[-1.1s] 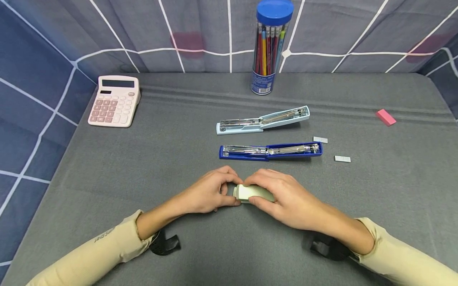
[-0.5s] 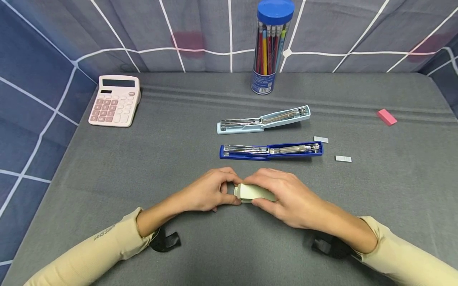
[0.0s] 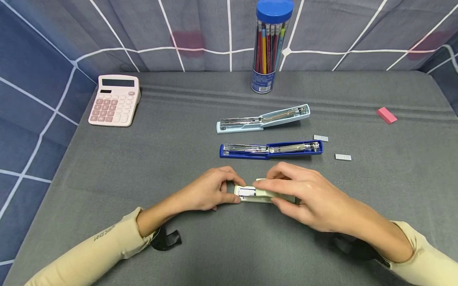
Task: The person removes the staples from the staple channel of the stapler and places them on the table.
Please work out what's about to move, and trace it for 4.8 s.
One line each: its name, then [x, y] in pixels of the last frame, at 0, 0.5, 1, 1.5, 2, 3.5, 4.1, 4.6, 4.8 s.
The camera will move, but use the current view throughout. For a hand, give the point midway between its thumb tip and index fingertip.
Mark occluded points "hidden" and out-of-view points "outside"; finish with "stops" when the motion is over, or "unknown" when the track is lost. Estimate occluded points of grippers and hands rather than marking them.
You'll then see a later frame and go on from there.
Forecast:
pale green stapler: [262, 192] [267, 194] [290, 194] stops
right hand: [261, 194] [286, 192] [332, 198] [337, 201] [335, 201] [254, 201] stops

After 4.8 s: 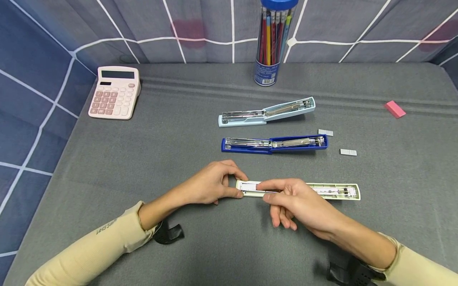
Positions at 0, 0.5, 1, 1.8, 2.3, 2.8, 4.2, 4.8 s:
silver strip of staples: [249, 186] [249, 185] [249, 186] [250, 186] [249, 187] [251, 186] [323, 178] [376, 177]
right hand: [257, 195] [258, 194] [254, 196] [249, 188] [248, 192] [241, 192] [323, 183] [377, 178]

